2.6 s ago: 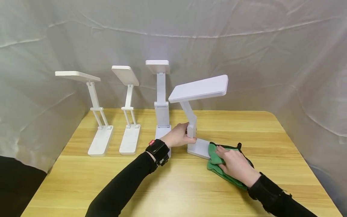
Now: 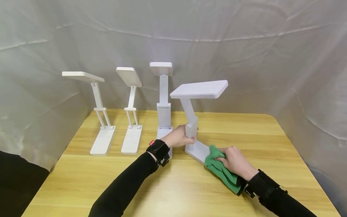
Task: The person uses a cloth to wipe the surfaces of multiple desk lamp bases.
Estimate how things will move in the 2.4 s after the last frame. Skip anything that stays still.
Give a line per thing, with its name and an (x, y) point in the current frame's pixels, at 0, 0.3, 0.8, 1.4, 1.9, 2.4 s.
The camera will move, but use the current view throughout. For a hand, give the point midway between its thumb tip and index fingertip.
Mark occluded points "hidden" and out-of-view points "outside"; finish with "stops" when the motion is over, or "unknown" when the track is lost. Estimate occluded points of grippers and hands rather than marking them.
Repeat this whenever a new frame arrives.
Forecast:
white folding desk lamp with wide stem: (192, 122) (191, 122) (194, 120) (195, 119) (197, 114) (197, 111)
green cloth with black trim: (223, 169) (219, 175) (209, 174) (213, 172) (207, 167) (206, 162)
left hand: (196, 135) (195, 134) (196, 133) (196, 136) (193, 130) (174, 134)
right hand: (215, 155) (213, 163) (199, 172) (204, 170) (201, 165) (200, 158)

